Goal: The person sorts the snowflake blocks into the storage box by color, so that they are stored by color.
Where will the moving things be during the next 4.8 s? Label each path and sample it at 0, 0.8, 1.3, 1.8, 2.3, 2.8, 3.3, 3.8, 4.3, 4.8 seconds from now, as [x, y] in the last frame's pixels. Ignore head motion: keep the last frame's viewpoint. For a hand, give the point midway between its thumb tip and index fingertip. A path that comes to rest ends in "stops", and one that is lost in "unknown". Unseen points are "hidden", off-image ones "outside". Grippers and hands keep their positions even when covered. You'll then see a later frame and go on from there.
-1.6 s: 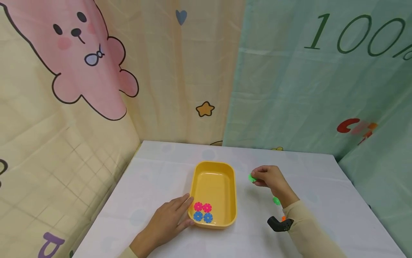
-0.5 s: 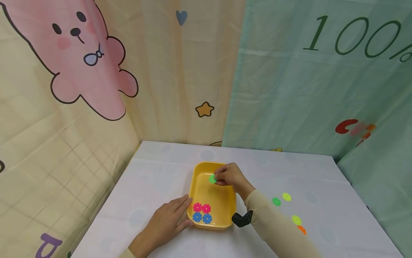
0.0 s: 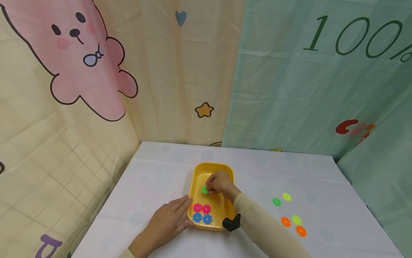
green snowflake block: [205, 190] [201, 197] stops
green snowflake block: [277, 202] [277, 202] [277, 202] [277, 202] [277, 202] [277, 202] [277, 202] [276, 203] [273, 204] [254, 183]
right hand: [204, 187] [199, 195] [199, 194] [203, 185] [236, 179] [263, 187] [275, 193] [272, 200] [271, 201] [254, 181]

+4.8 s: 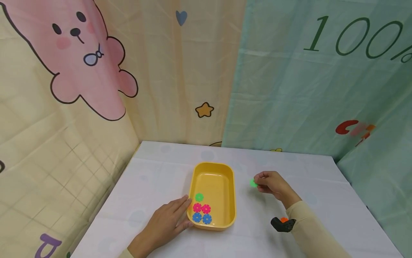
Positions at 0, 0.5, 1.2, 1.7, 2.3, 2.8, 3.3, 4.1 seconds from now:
green snowflake block: [254, 183] [232, 173] [216, 179] [210, 187] [208, 197] stops
right hand: [254, 181] [233, 171] [216, 177] [210, 185] [209, 197] [209, 197] [210, 187] [251, 172]

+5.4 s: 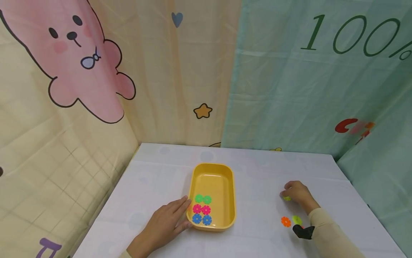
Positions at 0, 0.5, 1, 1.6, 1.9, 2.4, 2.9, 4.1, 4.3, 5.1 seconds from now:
yellow snowflake block: [286, 197] [286, 198] [282, 198] [265, 183] [256, 177] [242, 169] [225, 165] [201, 182] [201, 184] [200, 190]
right hand: [284, 193] [284, 196] [282, 196] [265, 182] [255, 175] [242, 166] [226, 163] [202, 181] [201, 184] [200, 187]

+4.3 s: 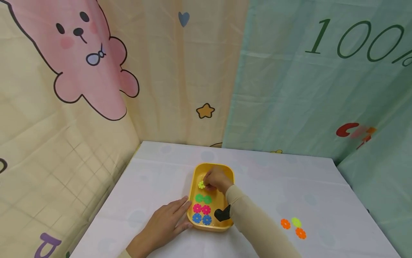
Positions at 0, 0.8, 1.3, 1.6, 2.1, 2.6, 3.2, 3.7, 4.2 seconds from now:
right hand: [202, 184] [201, 187] [213, 175] [234, 172] [262, 183] [286, 204] [292, 221] [293, 222] [294, 213]

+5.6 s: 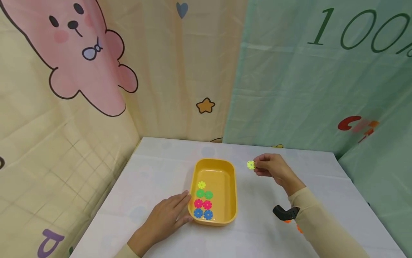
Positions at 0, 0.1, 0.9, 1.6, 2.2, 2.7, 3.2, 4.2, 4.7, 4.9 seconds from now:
yellow snowflake block: [251, 165] [248, 164] [221, 164] [209, 174] [209, 185] stops
right hand: [253, 163] [250, 162] [222, 161] [210, 173] [209, 184] [210, 180] [222, 170] [283, 190] [288, 208] [286, 212]

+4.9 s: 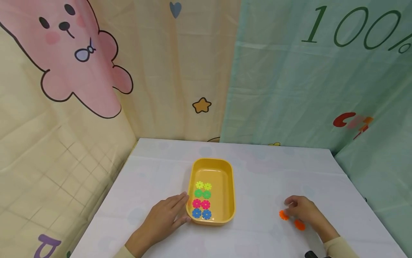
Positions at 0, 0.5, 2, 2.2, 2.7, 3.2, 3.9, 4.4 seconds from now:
orange snowflake block: [284, 215] [283, 214] [266, 181] [258, 173] [237, 164] [214, 161] [204, 166] [201, 176]
right hand: [284, 209] [282, 215] [264, 178] [256, 170] [235, 160] [214, 158] [205, 164] [201, 175]

